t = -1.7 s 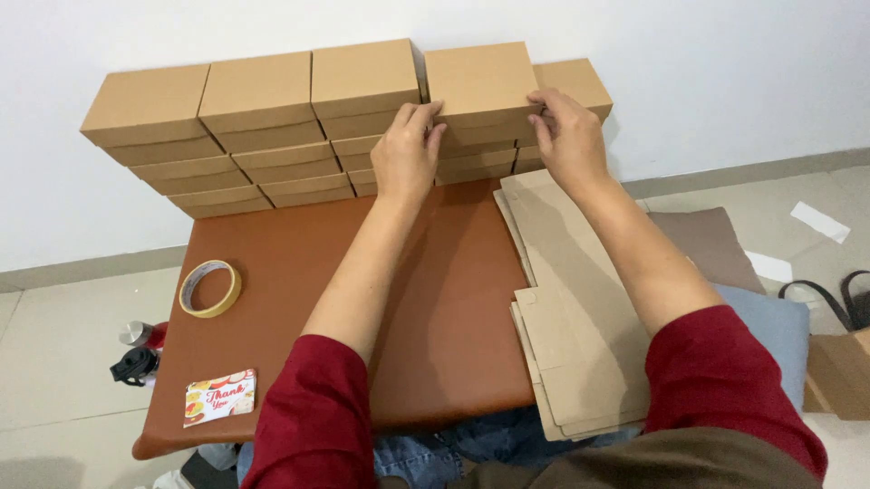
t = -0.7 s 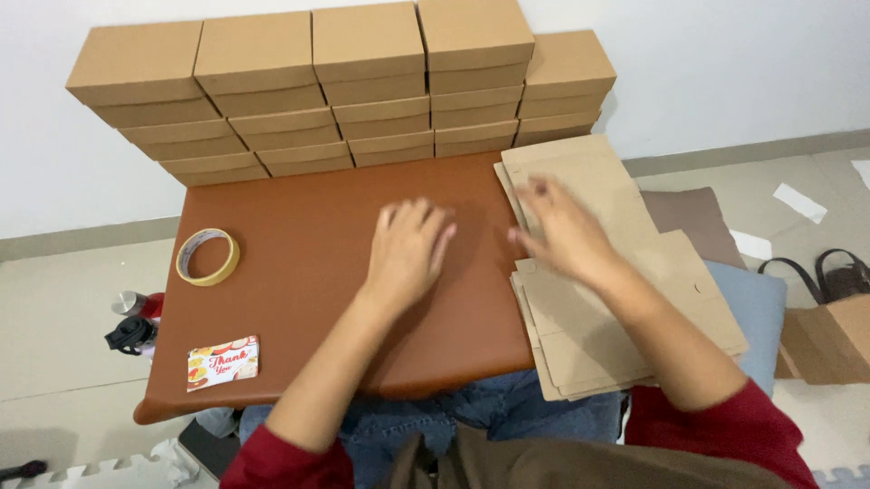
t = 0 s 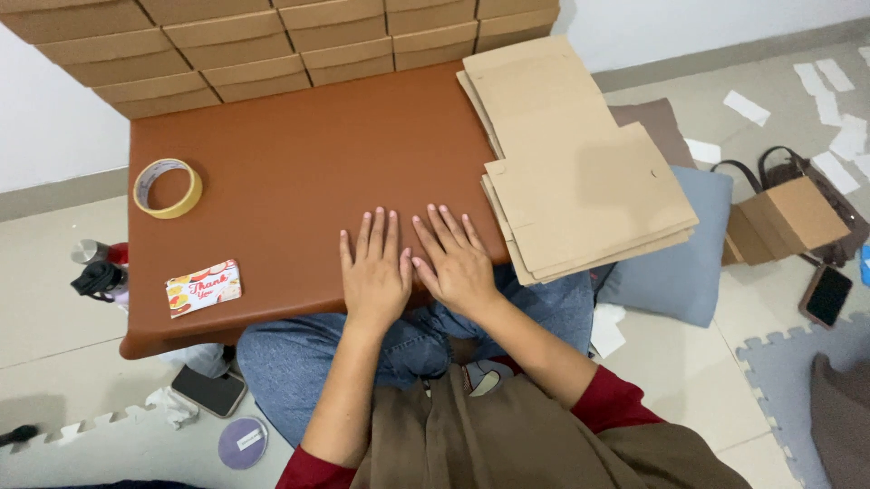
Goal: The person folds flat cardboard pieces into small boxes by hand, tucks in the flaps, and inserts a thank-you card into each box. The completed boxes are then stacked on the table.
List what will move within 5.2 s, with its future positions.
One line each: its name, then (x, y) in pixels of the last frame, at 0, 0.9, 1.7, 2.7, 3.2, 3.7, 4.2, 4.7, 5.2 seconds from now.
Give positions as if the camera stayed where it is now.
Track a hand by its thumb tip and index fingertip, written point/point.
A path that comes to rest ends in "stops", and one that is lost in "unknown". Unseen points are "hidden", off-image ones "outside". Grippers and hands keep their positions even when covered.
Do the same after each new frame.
die-cut cardboard box blank: (571, 160) (571, 160) (571, 167) (569, 155) (565, 151) (514, 169) (405, 201) (368, 194) (367, 192)
left hand: (409, 252)/(395, 215) outside unknown
right hand: (414, 261)/(414, 220) (538, 262)/(548, 245) (545, 260)/(553, 250) (638, 233)/(628, 222) (676, 215)/(663, 208) (610, 245)/(597, 239) (517, 265)/(505, 258) (473, 247)/(454, 243) (449, 224)/(441, 210)

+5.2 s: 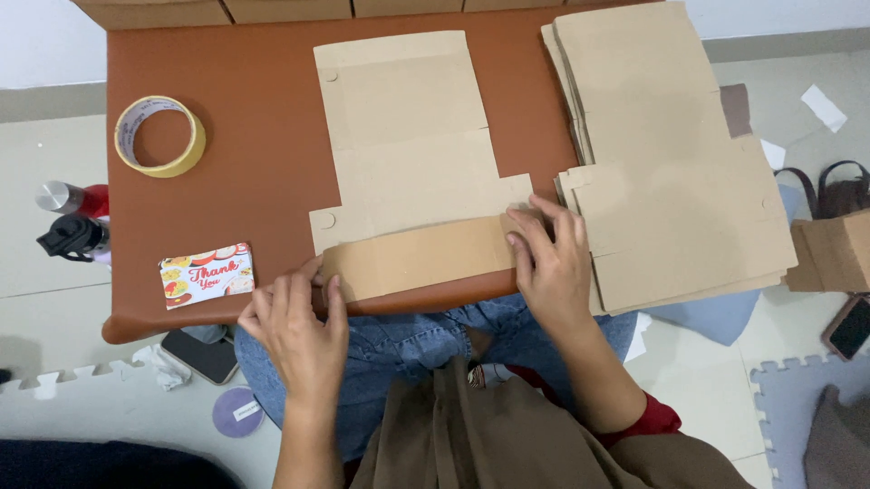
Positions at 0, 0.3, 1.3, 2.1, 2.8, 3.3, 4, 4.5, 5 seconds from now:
die-cut cardboard box blank: (412, 170) (413, 166) (409, 166) (418, 191) (418, 197) (404, 197) stops
left hand: (333, 278)/(321, 267) (336, 276)/(334, 247) (384, 288)/(346, 229) (366, 316)/(386, 279) (403, 263)/(338, 203) (411, 257)/(333, 206) (408, 209)/(377, 168) (425, 216)/(393, 170) (424, 218)/(390, 172)
right hand: (515, 231)/(508, 214) (474, 266)/(476, 223) (393, 317)/(387, 251) (517, 296)/(481, 257) (489, 255)/(496, 208) (459, 262)/(469, 220) (429, 309)/(429, 272) (463, 272)/(481, 217) (422, 209)/(444, 167)

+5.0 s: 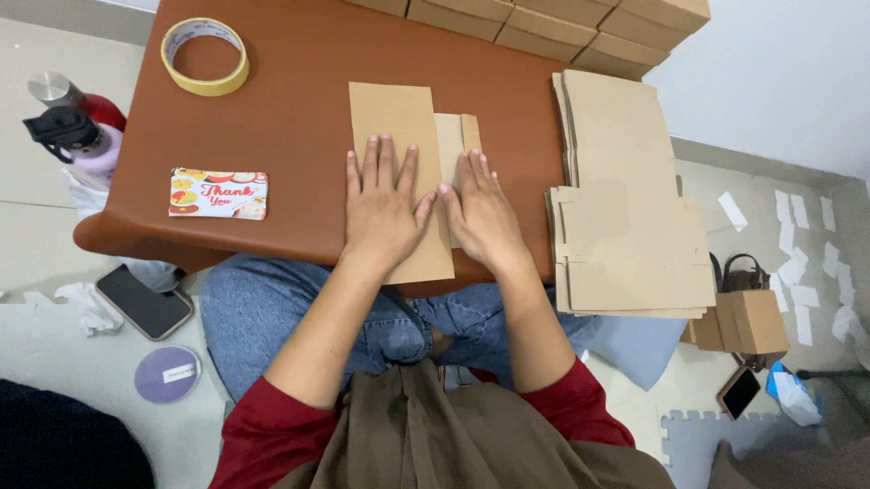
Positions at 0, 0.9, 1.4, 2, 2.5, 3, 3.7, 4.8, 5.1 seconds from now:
die-cut cardboard box blank: (419, 179) (429, 179) (460, 173) (448, 177) (446, 166) (425, 166) (424, 166) (452, 121) (457, 112)
left hand: (437, 197)/(414, 151) (446, 203)/(440, 163) (454, 207)/(452, 175) (394, 220)/(372, 167) (430, 222)/(439, 183) (434, 224)/(435, 183) (426, 219)/(425, 174) (447, 212)/(457, 162) (449, 209)/(442, 149)
right hand: (439, 186)/(461, 160) (474, 273)/(473, 238) (532, 228)/(525, 213) (526, 218)/(521, 201) (430, 268)/(444, 221) (465, 193)/(466, 168) (445, 223)/(460, 164) (513, 81)/(514, 81) (518, 83)/(528, 57)

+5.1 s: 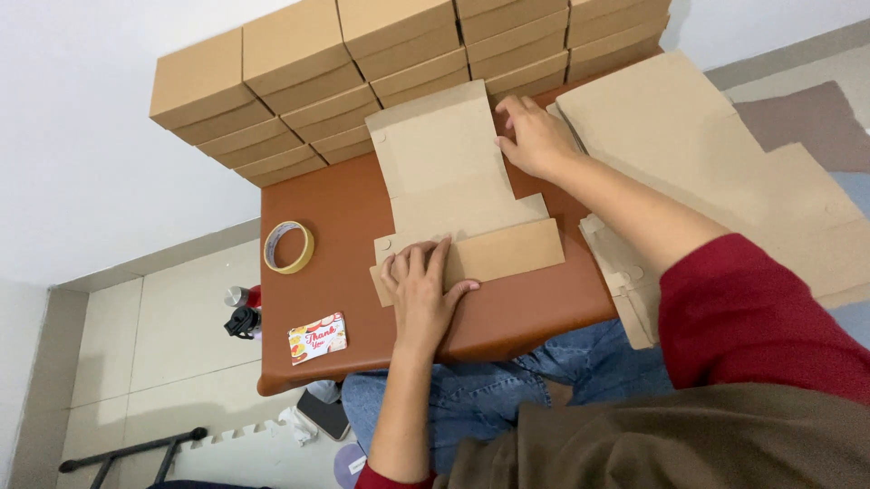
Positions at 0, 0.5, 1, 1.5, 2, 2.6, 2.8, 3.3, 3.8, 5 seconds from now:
die-cut cardboard box blank: (453, 201) (458, 207) (458, 214) (454, 214) (451, 213) (446, 213) (446, 216) (440, 215) (449, 209) (456, 214)
left hand: (475, 286)/(449, 239) (451, 314)/(465, 306) (487, 329)/(477, 303) (498, 324)/(489, 304) (499, 299)/(481, 280) (503, 301)/(486, 267) (500, 300)/(485, 269) (428, 301)/(366, 287) (473, 294)/(437, 256) (447, 290)/(381, 271)
right hand: (502, 145)/(501, 119) (571, 284)/(561, 276) (542, 329)/(525, 300) (512, 313)/(502, 281) (517, 296)/(535, 247) (503, 294)/(487, 250) (481, 253)/(481, 212) (496, 313)/(497, 272) stops

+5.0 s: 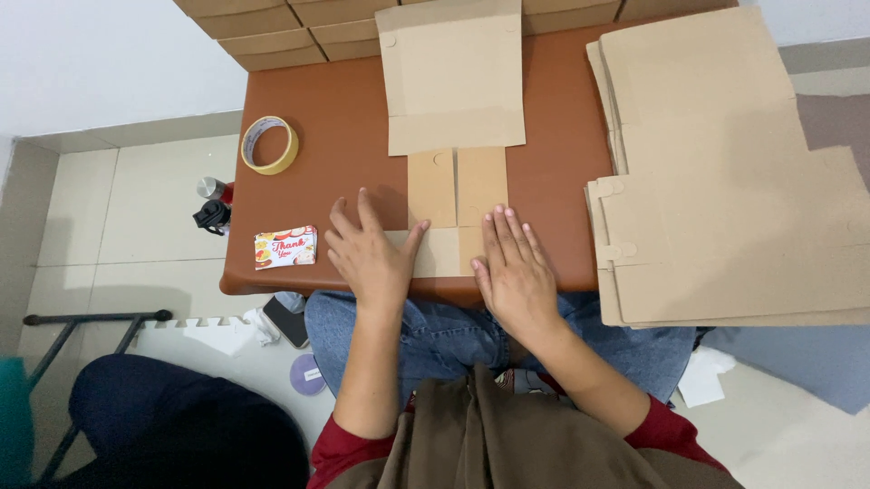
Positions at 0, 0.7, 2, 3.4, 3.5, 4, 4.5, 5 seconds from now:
die-cut cardboard box blank: (455, 147) (455, 145) (451, 200) (452, 187) (451, 186) (452, 186) (459, 188) (467, 185)
left hand: (428, 227)/(362, 192) (478, 272)/(431, 214) (444, 226)/(426, 197) (413, 172)/(393, 139) (414, 174)/(374, 134) (414, 181)/(407, 127) (430, 117)/(408, 90) (396, 90)/(386, 60)
right hand: (473, 262)/(485, 220) (475, 264)/(485, 219) (480, 263)/(498, 223) (492, 152)/(488, 125) (491, 152)/(492, 120) (488, 157)/(470, 121) (449, 100)/(467, 81) (482, 76)/(471, 62)

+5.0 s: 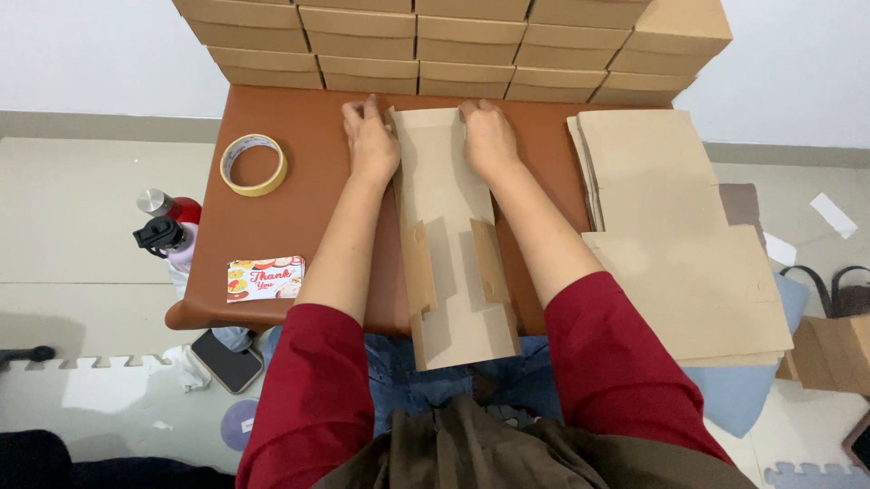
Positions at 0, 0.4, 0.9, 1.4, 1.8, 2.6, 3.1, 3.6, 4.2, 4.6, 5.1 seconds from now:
die-cut cardboard box blank: (449, 231) (444, 209) (390, 208) (389, 211) (403, 209) (406, 212) (405, 211) (402, 212) (412, 213) (460, 219) (458, 214)
left hand: (387, 133)/(380, 103) (366, 119)/(352, 112) (259, 159)/(255, 192) (375, 249)/(368, 214) (435, 271)/(444, 272) (487, 279)/(484, 290) (491, 275)/(482, 284) (485, 280)/(486, 276) (476, 285)/(503, 287) (433, 322)/(437, 319) (473, 327)/(468, 333)
right hand: (474, 133)/(463, 119) (457, 106)/(432, 79) (328, 104)/(305, 70) (516, 264)/(514, 240) (520, 287)/(526, 293) (496, 267)/(502, 267) (493, 273)/(500, 272) (489, 266)/(489, 270) (491, 216)/(482, 210) (556, 228)/(534, 236) (511, 280)/(504, 279)

